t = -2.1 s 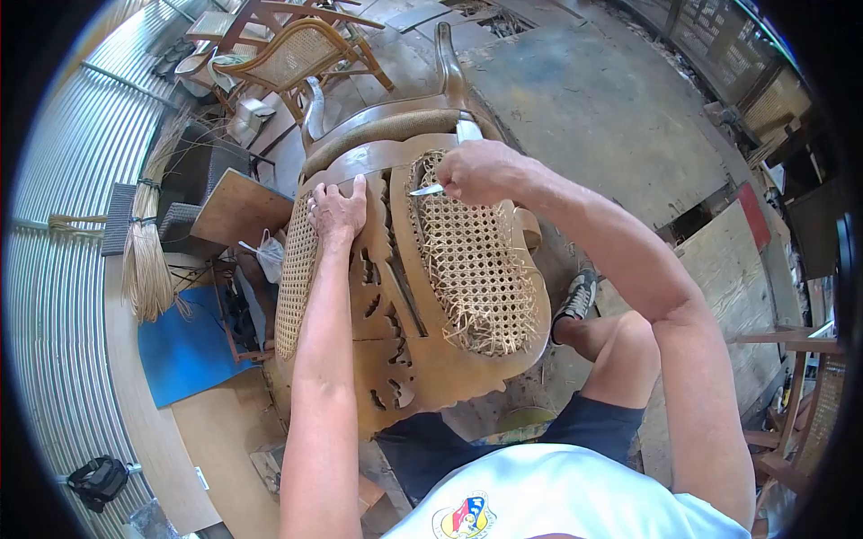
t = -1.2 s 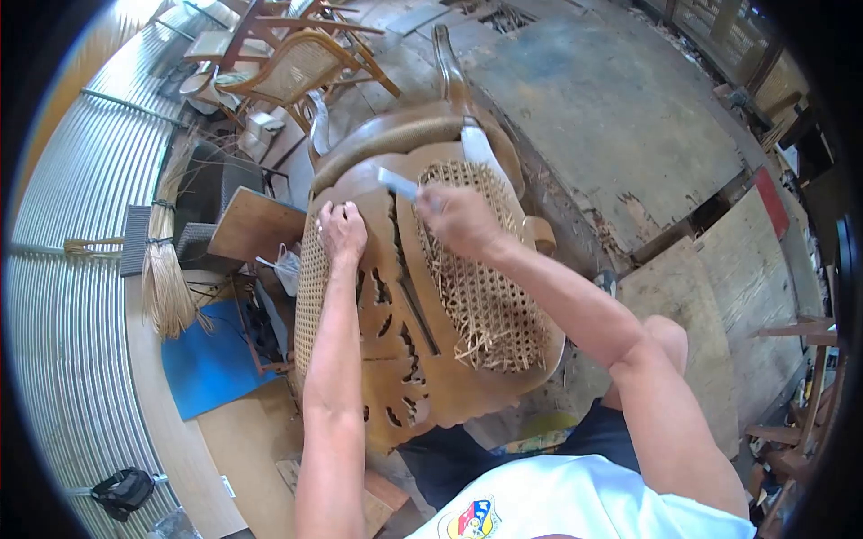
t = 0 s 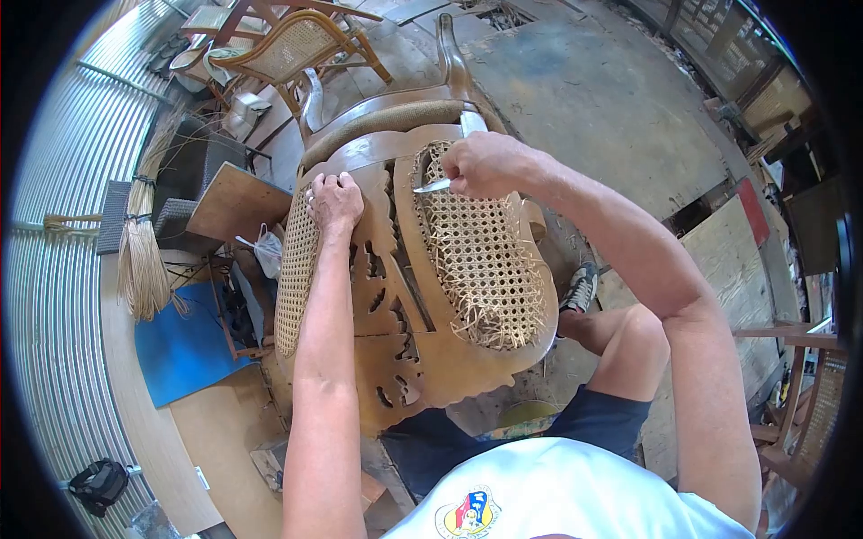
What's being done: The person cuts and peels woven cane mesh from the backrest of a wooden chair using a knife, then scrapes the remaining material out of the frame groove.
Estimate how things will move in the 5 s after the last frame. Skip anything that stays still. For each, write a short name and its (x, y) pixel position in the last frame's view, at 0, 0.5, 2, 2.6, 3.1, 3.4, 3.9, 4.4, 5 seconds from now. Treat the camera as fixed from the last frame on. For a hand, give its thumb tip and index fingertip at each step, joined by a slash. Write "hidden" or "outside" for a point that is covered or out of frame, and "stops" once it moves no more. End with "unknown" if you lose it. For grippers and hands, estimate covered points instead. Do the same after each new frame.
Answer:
small pointed knife: (445, 185) (430, 163) (446, 170) (444, 172) (432, 155) (443, 158) (435, 157) (448, 165) (448, 175)
right hand: (456, 183)/(461, 178) (450, 173)/(452, 166) (456, 175)/(460, 168) (454, 176)/(460, 173) (449, 153)/(450, 148) (458, 159)/(461, 153) (445, 154)/(448, 146) (459, 173)/(462, 164) (456, 178)/(473, 174)

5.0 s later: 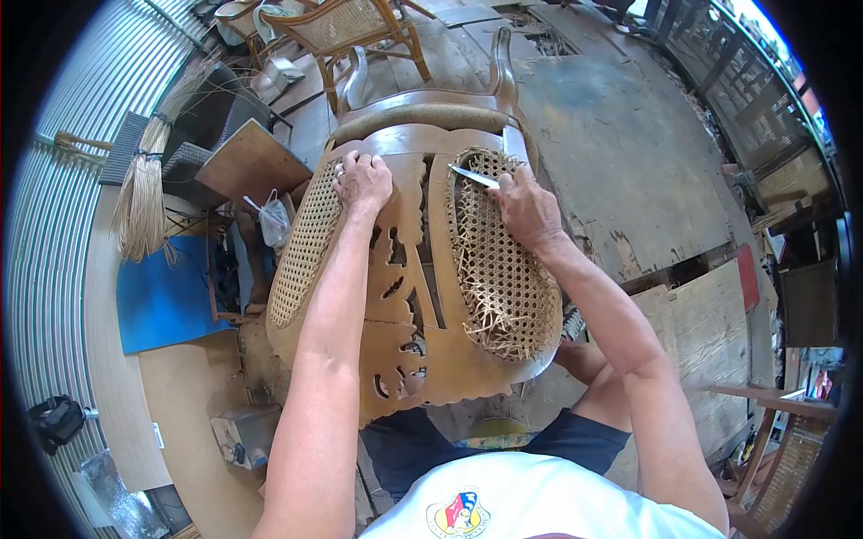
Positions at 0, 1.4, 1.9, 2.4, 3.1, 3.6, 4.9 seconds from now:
small pointed knife: (487, 182) (462, 177) (467, 140) (572, 137) (602, 186) (612, 209) (645, 234)
left hand: (376, 158)/(369, 159) (376, 159)/(368, 160) (374, 160)/(362, 156) (395, 156)/(385, 157) (365, 173)/(325, 189) (392, 190)/(370, 185) (496, 324)/(512, 316)
right hand: (495, 186)/(510, 186) (468, 199)/(472, 199) (478, 157)/(481, 157) (562, 143)/(556, 156) (603, 194)/(591, 208) (613, 202)/(605, 202) (647, 228)/(637, 234)

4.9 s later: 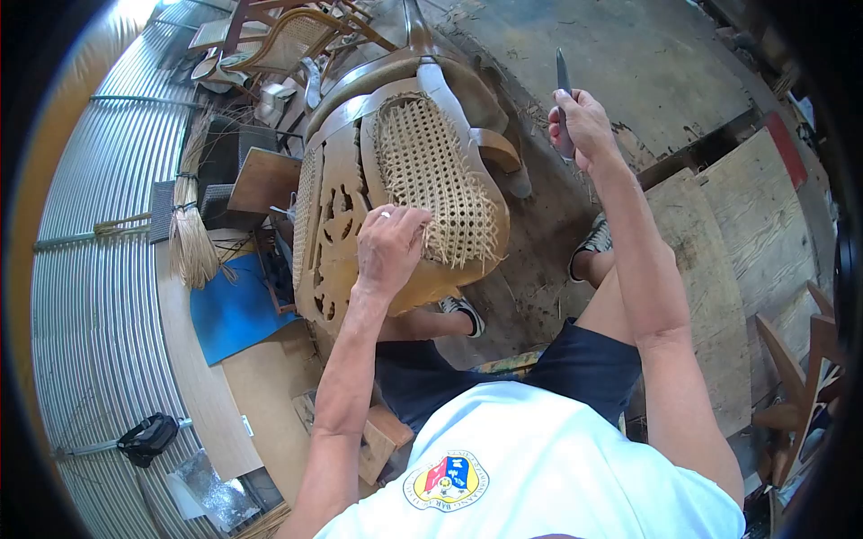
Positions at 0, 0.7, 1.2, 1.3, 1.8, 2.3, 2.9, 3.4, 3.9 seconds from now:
small pointed knife: (564, 97) (538, 99) (538, 101) (543, 99) (568, 119) (481, 165) (476, 161) (485, 185) (509, 162)
frayed woven cane mesh panel: (438, 182) (436, 173) (457, 181) (457, 182) (450, 162) (426, 175) (459, 174) (451, 184) (476, 150)
left hand: (415, 232)/(423, 220) (422, 195)/(392, 185) (439, 171)/(408, 152) (448, 177)/(415, 150) (466, 196)/(427, 153) (348, 188)/(383, 180) (406, 133)/(414, 139) (396, 157)/(399, 175) (440, 82)/(424, 83)
right hand: (560, 89)/(557, 101) (531, 98)/(532, 109) (531, 100)/(532, 111) (536, 98)/(537, 108) (562, 118)/(566, 128) (469, 145)/(473, 166) (445, 177)/(442, 176) (460, 210)/(453, 213) (479, 183)/(482, 192)

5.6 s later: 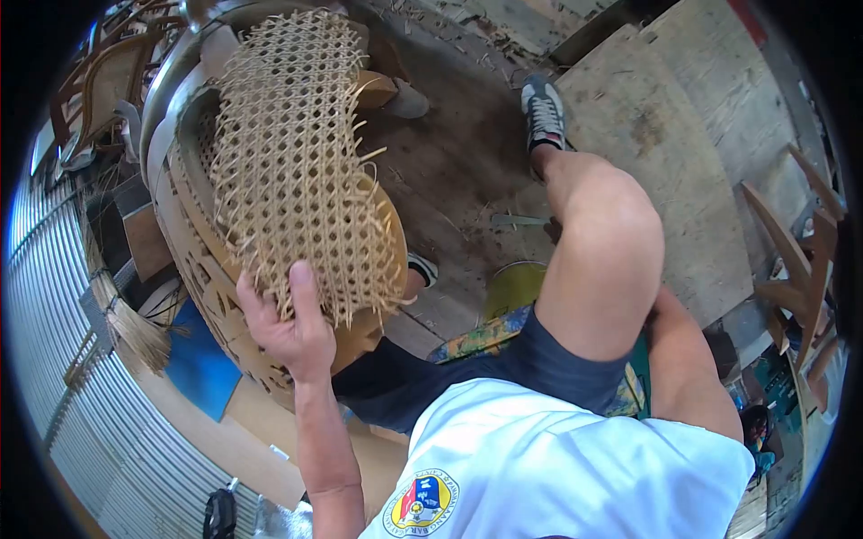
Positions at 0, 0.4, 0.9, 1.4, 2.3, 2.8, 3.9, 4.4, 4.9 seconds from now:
long-bladed knife: (523, 221) (531, 171) (642, 231) (762, 336) outside outside (239, 530) (202, 538) (155, 522)
frayed woven cane mesh panel: (299, 164) (296, 158) (306, 154) (278, 211) (314, 221) (291, 214) (200, 277) (221, 201) (204, 264)
left hand: (295, 267)/(264, 244) (283, 278)/(247, 261) (292, 267)/(266, 246) (286, 271)/(264, 239) (293, 240)/(294, 207) (287, 242)/(293, 199) (244, 322)/(238, 267) (235, 287)/(235, 247) (236, 320)/(243, 300)
right hand: (512, 96)/(515, 97) (540, 86)/(542, 86) (586, 150)/(589, 153) (744, 213)/(746, 209) (525, 400)/(518, 389) (446, 418)/(444, 412) (408, 271)/(430, 268) (325, 224)/(364, 210) (212, 236)/(237, 214)

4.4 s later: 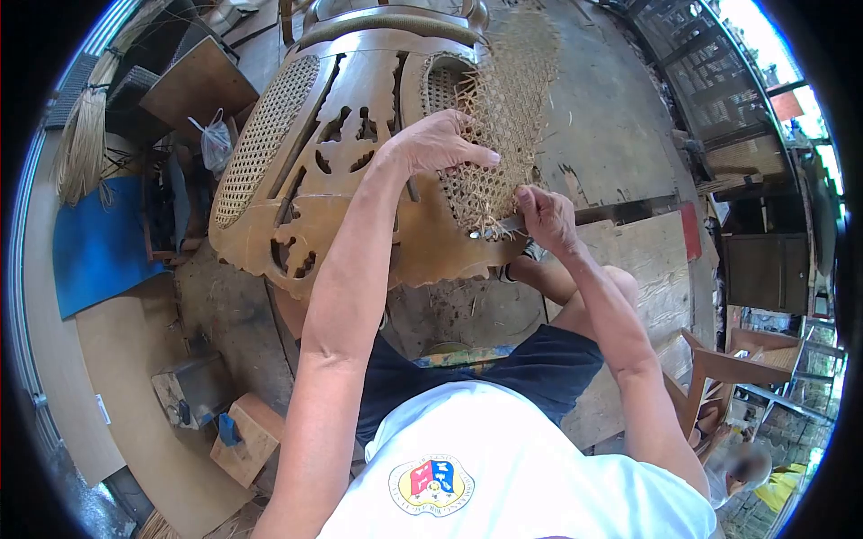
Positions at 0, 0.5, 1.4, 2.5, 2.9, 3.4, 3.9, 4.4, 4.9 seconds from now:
long-bladed knife: (507, 225) (489, 202) (487, 237) (488, 252) (491, 232) (623, 178) (532, 298) (534, 238) (525, 237)
frayed woven cane mesh panel: (504, 128) (449, 129) (469, 135) (477, 144) (469, 131) (472, 130) (498, 133) (524, 118) (518, 158)
left hand: (496, 162)/(485, 149) (467, 175)/(463, 173) (454, 164)/(443, 154) (457, 167)/(452, 159) (451, 155)/(441, 154) (452, 141)/(433, 149) (489, 132)/(471, 153) (493, 131)/(481, 140) (500, 154)/(486, 145)
right hand: (518, 192)/(525, 204) (478, 130)/(481, 139) (504, 238)/(526, 237) (497, 268)/(487, 292) (504, 248)/(492, 269) (617, 190)/(600, 197) (538, 315)/(533, 337) (546, 242)/(553, 250) (533, 241)/(539, 245)

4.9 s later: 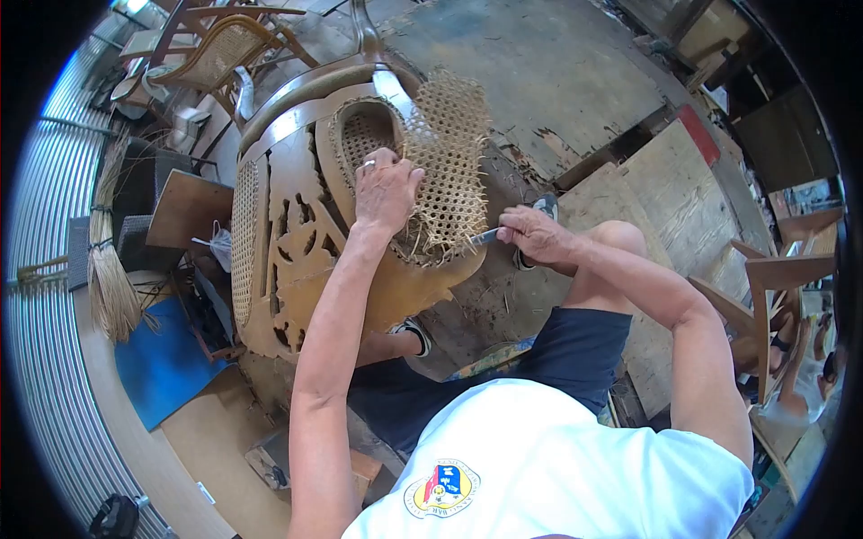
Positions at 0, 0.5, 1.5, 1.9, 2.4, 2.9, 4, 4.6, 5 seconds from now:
long-bladed knife: (489, 236) (495, 231) (461, 269) (452, 267) (551, 121) (539, 88) (603, 78) (579, 66) (564, 94)
frayed woven cane mesh panel: (444, 167) (422, 172) (423, 170) (420, 166) (396, 159) (271, 134) (488, 55) (518, 70) (534, 145)
left hand: (423, 174)/(410, 171) (399, 195)/(386, 194) (400, 200)/(389, 197) (401, 199)/(390, 196) (375, 172)/(373, 176) (284, 169)/(287, 166) (483, 73)/(487, 82) (515, 113)/(479, 108) (459, 269)/(431, 216)
right hand: (498, 237)/(507, 237) (500, 229)/(509, 229) (471, 274)/(468, 302) (461, 271)/(454, 293) (550, 137)/(544, 154) (546, 103)/(548, 122) (595, 87)/(587, 102) (559, 90)/(558, 90) (556, 99)/(570, 114)

